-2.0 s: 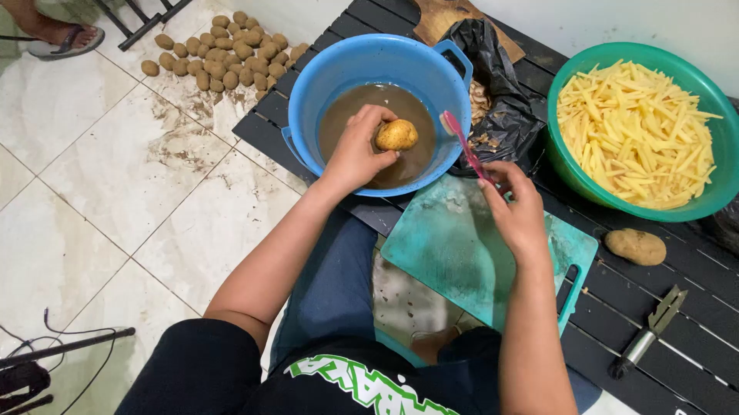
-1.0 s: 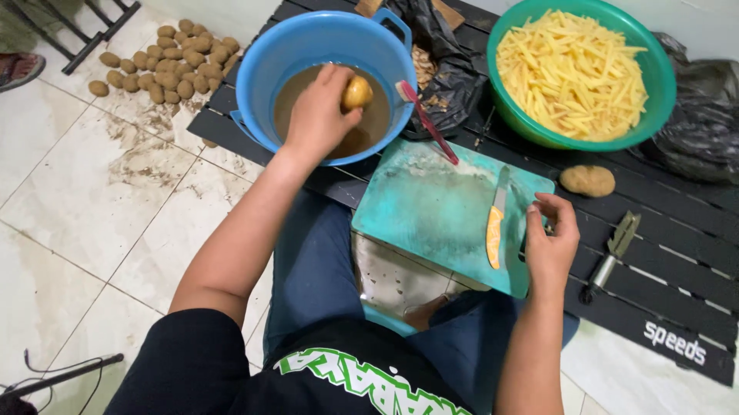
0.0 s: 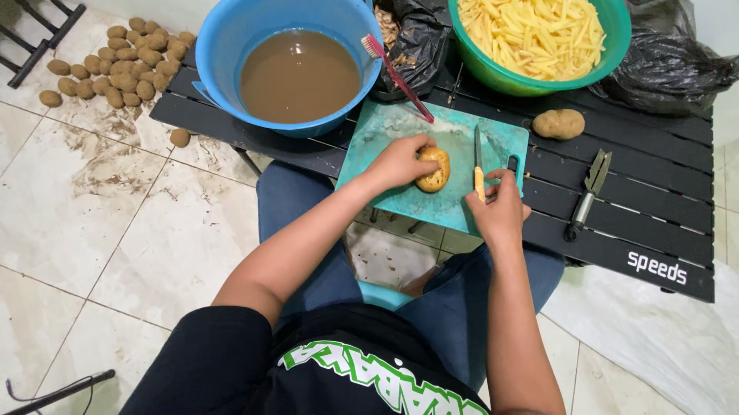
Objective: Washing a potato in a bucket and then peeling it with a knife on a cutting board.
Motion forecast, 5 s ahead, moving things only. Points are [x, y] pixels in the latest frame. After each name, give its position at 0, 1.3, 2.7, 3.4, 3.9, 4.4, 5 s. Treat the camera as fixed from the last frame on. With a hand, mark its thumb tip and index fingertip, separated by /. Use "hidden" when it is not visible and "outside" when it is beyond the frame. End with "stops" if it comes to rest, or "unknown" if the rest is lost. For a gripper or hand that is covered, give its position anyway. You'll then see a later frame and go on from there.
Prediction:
washed yellow potato: [433, 168] [427, 159] [426, 161] [421, 150] [420, 153] [416, 157] [412, 152]
metal peeler: [589, 195] [594, 183] [464, 181] [447, 182] [468, 177] [430, 184] [420, 187]
left hand: [436, 167]/[434, 149] [428, 181]/[429, 141] [428, 185]/[430, 145] [422, 162]/[418, 140] [406, 151]/[407, 147] [404, 135]/[413, 139] [398, 133]/[411, 154]
right hand: [475, 196]/[488, 178] [586, 194]/[590, 197] [459, 213]/[476, 199] [452, 207]/[458, 199] [467, 196]/[472, 189] [436, 209]/[446, 195] [428, 210]/[433, 201]

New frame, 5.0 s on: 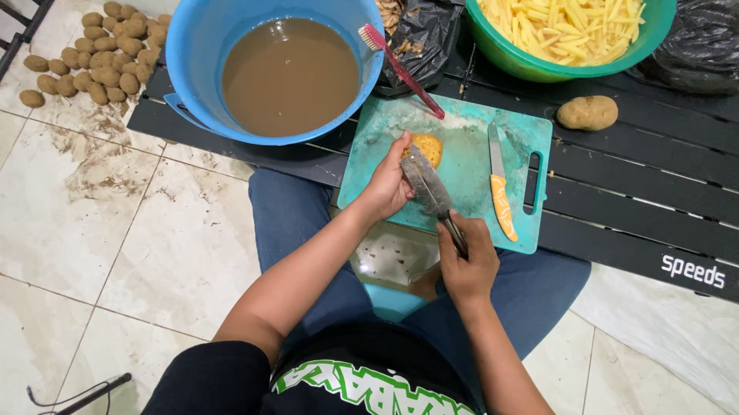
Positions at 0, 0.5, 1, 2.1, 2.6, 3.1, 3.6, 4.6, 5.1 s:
washed yellow potato: [424, 153] [425, 157] [426, 161] [425, 173] [427, 162] [414, 160] [409, 147] [415, 151] [414, 161]
metal peeler: [435, 199] [437, 195] [441, 191] [449, 187] [467, 190] [438, 204] [426, 203] [423, 183] [426, 171]
left hand: [409, 133]/[423, 154] [412, 135]/[423, 143] [414, 137]/[427, 136] [415, 145]/[427, 141] [413, 144]/[428, 131] [401, 135]/[419, 139] [393, 133]/[420, 148] [396, 140]/[419, 148] [403, 135]/[425, 154]
right hand: [445, 225]/[450, 215] [444, 220]/[454, 212] [447, 213]/[455, 207] [454, 211]/[460, 207] [475, 218]/[482, 209] [447, 232]/[456, 218] [447, 223]/[447, 212] [431, 205]/[438, 201] [434, 194]/[440, 191]

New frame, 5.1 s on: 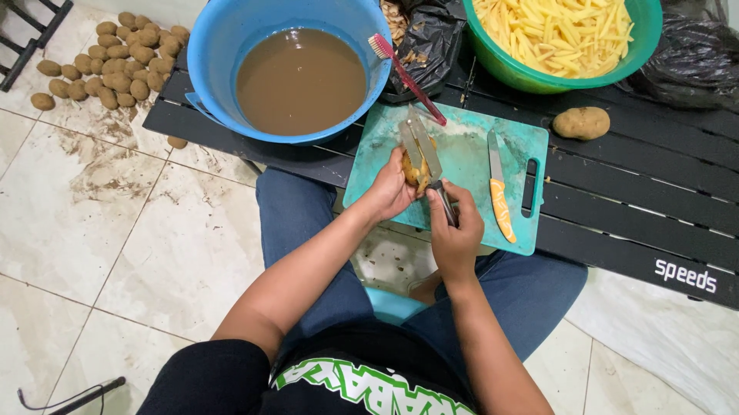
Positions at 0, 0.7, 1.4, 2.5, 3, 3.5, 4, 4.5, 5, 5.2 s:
metal peeler: [430, 169] [434, 179] [474, 153] [465, 189] [430, 197] [430, 187] [437, 177] [448, 183] [438, 187] [440, 183]
right hand: [437, 191]/[442, 189] [443, 202]/[450, 196] [477, 181]/[486, 173] [472, 219]/[480, 205] [439, 224]/[445, 207] [437, 213]/[443, 204] [440, 198]/[446, 191] [457, 204]/[463, 197] [444, 207]/[454, 204] [449, 202]/[456, 196]

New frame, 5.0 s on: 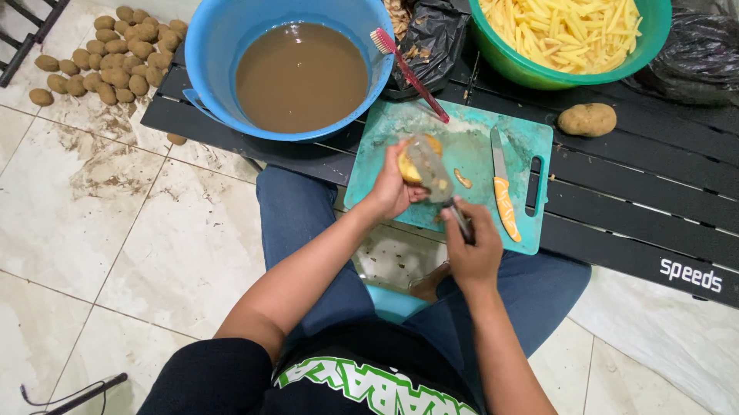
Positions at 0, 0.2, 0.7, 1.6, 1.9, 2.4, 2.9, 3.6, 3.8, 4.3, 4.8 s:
washed yellow potato: [417, 160] [415, 168] [427, 169] [423, 170] [434, 183] [420, 157] [420, 173] [433, 172] [420, 169] [425, 157] [428, 179]
metal peeler: [440, 188] [442, 184] [471, 160] [455, 179] [468, 156] [442, 197] [453, 187] [475, 160] [450, 190] [441, 205] [455, 191]
left hand: [400, 139]/[428, 160] [405, 143]/[431, 165] [409, 149]/[438, 173] [408, 145]/[435, 170] [420, 157]/[440, 173] [404, 142]/[431, 162] [411, 145]/[437, 155] [420, 155]/[440, 150] [409, 148]/[427, 148] [406, 146]/[425, 143] [419, 156]/[433, 145]
right hand: [446, 209]/[456, 205] [451, 203]/[459, 197] [479, 184]/[486, 179] [462, 199]/[468, 197] [472, 177]/[480, 174] [452, 218]/[458, 210] [459, 206]/[465, 201] [483, 184]/[488, 178] [459, 208]/[464, 203] [454, 225]/[458, 221] [461, 212]/[470, 208]

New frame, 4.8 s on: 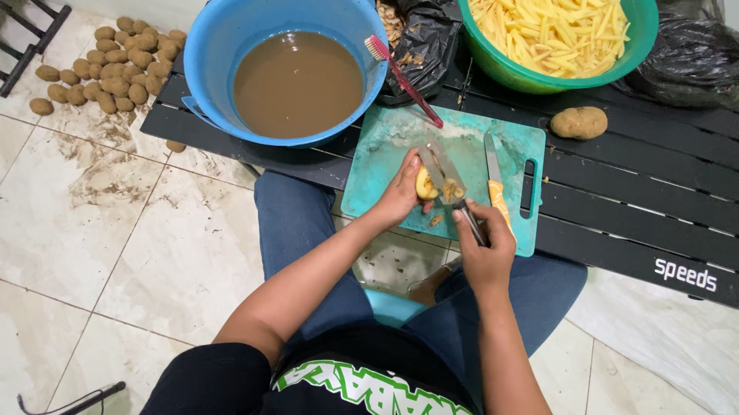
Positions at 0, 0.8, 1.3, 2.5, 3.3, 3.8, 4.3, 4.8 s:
washed yellow potato: [426, 181] [426, 167] [428, 182] [420, 156] [422, 163] [417, 163] [418, 162] [426, 172]
metal peeler: [453, 193] [442, 195] [447, 178] [434, 200] [432, 179] [453, 171] [437, 189] [455, 167]
left hand: [416, 158]/[431, 148] [410, 153]/[426, 148] [419, 160]/[433, 152] [400, 145]/[413, 144] [400, 147]/[425, 151] [402, 142]/[424, 149] [401, 141]/[423, 147] [414, 151]/[429, 147]
right hand: [458, 213]/[467, 209] [449, 217]/[457, 209] [452, 198]/[461, 192] [443, 220]/[448, 217] [439, 198]/[446, 195] [460, 192]/[469, 187] [447, 207]/[452, 205] [459, 186]/[468, 185]

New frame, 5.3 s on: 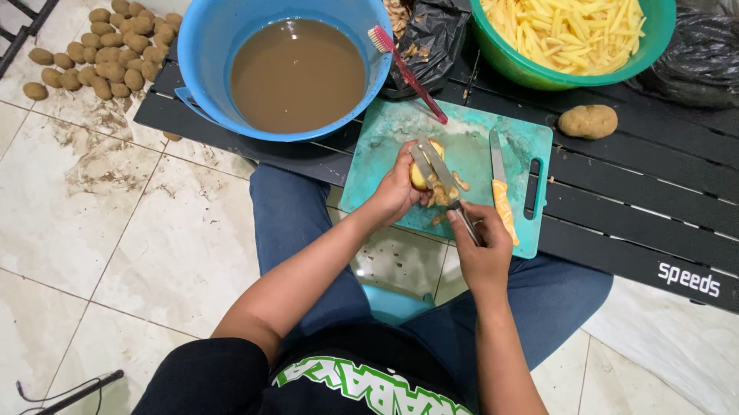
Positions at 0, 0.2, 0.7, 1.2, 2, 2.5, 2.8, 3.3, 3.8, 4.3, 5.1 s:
washed yellow potato: [426, 165] [425, 170] [428, 169] [426, 175] [431, 165] [449, 171] [446, 175] [431, 162] stops
metal peeler: [446, 191] [447, 187] [457, 172] [453, 189] [473, 167] [485, 166] [491, 155] [481, 167] [446, 197] [452, 194] [445, 194]
left hand: [412, 150]/[426, 145] [413, 152]/[427, 147] [416, 153]/[429, 148] [414, 154]/[427, 146] [434, 165]/[432, 141] [438, 190]/[442, 143] [432, 161]/[430, 152] [422, 152]/[434, 140] [413, 139]/[429, 135] [412, 143]/[425, 137] [404, 141]/[429, 133]
right hand: [453, 212]/[460, 207] [454, 207]/[462, 205] [463, 191]/[472, 185] [457, 207]/[466, 203] [478, 196]/[485, 188] [466, 188]/[468, 183] [468, 182]/[472, 174] [475, 185]/[474, 180] [454, 221]/[463, 214] stops

